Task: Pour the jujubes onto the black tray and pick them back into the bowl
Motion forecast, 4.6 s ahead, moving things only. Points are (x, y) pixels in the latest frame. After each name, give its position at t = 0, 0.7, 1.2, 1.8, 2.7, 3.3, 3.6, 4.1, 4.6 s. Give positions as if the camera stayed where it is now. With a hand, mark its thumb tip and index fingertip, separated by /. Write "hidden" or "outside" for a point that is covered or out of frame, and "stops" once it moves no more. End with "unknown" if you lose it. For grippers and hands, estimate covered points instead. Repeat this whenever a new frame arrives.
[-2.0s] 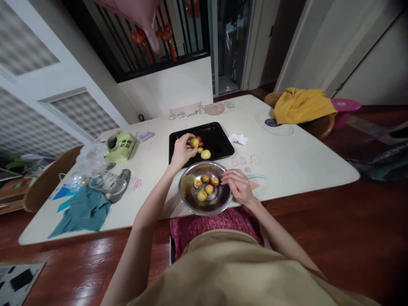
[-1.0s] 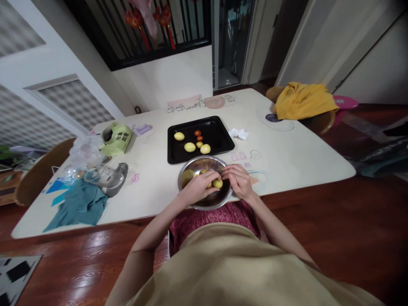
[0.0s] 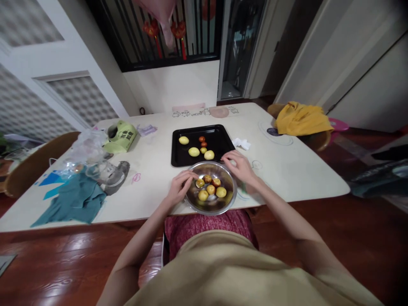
greenish jujube: (203, 150) (203, 150) (211, 167) (209, 198) stops
dark red jujube: (204, 144) (204, 144) (204, 144) (204, 144) (204, 144) (215, 146) (211, 175) (200, 200) (199, 197)
right hand: (224, 159)/(221, 163) (204, 155)/(200, 150) (210, 172)/(206, 165) (207, 200)/(206, 202) (207, 147)/(201, 145) (215, 150)/(211, 146) (212, 180)/(207, 174) (201, 203)/(196, 202) (209, 184)/(203, 184)

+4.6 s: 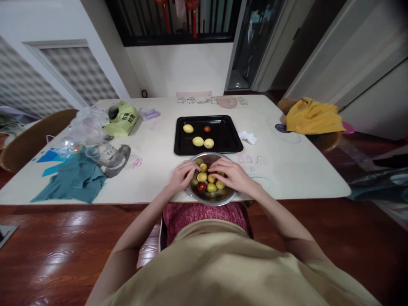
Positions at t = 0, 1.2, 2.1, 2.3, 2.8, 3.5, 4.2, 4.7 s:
red-brown jujube: (207, 129) (207, 128) (224, 161) (222, 169) stops
left hand: (195, 169)/(201, 172) (206, 131)/(211, 131) (223, 167)/(229, 162) (221, 173)/(228, 169) (217, 173)/(225, 171) (199, 171)/(207, 172) (202, 198)/(215, 196) (201, 195)/(213, 187)
right hand: (212, 175)/(206, 175) (228, 183)/(217, 175) (231, 186)/(222, 186) (232, 187)/(223, 187) (231, 180)/(220, 177) (232, 180)/(222, 179) (213, 145)/(208, 140) (211, 147)/(211, 139)

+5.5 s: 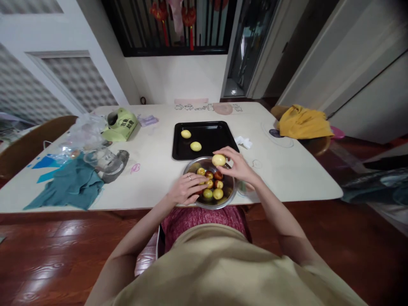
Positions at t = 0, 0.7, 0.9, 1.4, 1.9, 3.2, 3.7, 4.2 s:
pale yellow lemon: (219, 160) (213, 173) stops
yellow lemon: (196, 146) (196, 146) (196, 146) (197, 146) (194, 146) (205, 184) stops
yellow lemon: (186, 133) (186, 133) (186, 133) (186, 133) (186, 133) (186, 133) (186, 134) (199, 140)
left hand: (198, 195)/(211, 186) (198, 194)/(208, 188) (198, 195)/(209, 188) (196, 151)/(201, 145) (199, 148)/(199, 142) (195, 177)/(202, 170) (197, 180)/(206, 173) (197, 180)/(207, 174)
right hand: (217, 165)/(213, 154) (212, 180)/(207, 168) (211, 182)/(206, 168) (233, 168)/(228, 164) (236, 170)/(227, 171) (232, 155)/(225, 158) (187, 139)/(184, 131) (201, 147)/(196, 136)

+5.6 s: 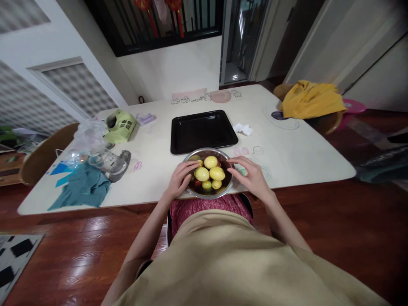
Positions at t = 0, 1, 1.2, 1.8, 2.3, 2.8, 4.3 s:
stainless steel bowl: (208, 173) (209, 172) (207, 172) (204, 130) (202, 126) hidden (207, 172)
left hand: (191, 175)/(200, 165) (195, 179)/(200, 164) (214, 189)/(214, 160) (209, 137)/(200, 121) (206, 139)/(196, 125) (204, 140)/(198, 130) (183, 172)/(193, 160)
right hand: (228, 169)/(226, 163) (223, 171)/(221, 168) (225, 173)/(217, 169) (214, 125)/(213, 125) (205, 118)/(207, 121) unknown

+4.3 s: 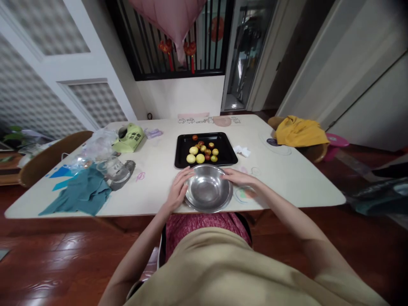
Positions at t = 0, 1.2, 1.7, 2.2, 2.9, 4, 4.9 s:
mottled yellow jujube: (214, 159) (212, 181) stops
yellow jujube: (215, 152) (215, 152) (215, 152) (215, 152) (215, 152) (214, 151) (202, 180)
left hand: (187, 185)/(196, 175) (189, 189)/(201, 184) (189, 188)/(201, 185) (188, 189)/(200, 186) (188, 188)/(200, 186) (213, 154)/(217, 152) (202, 183)/(205, 180)
right hand: (217, 175)/(216, 178) (210, 185)/(206, 180) (212, 186)/(207, 181) (211, 185)/(207, 181) (209, 185)/(207, 179) (223, 187)/(217, 195) (223, 186)/(218, 195)

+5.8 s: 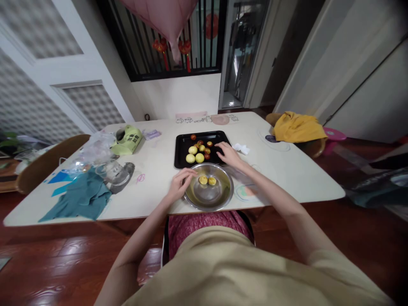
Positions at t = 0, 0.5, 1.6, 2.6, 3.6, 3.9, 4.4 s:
red-brown jujube: (193, 137) (193, 137) (193, 137) (192, 137) (198, 149) (213, 185) (213, 188)
brown and yellow jujube: (210, 144) (210, 144) (199, 192) (201, 191) (201, 191) hidden hidden
left hand: (192, 176)/(197, 179) (191, 181)/(198, 182) (189, 181)/(195, 183) (188, 141)/(195, 140) (199, 154)/(199, 147) (211, 189)/(215, 183) (212, 193)/(215, 187)
right hand: (218, 152)/(214, 148) (211, 149)/(208, 145) (203, 193)/(197, 193) (225, 190)/(219, 192) stops

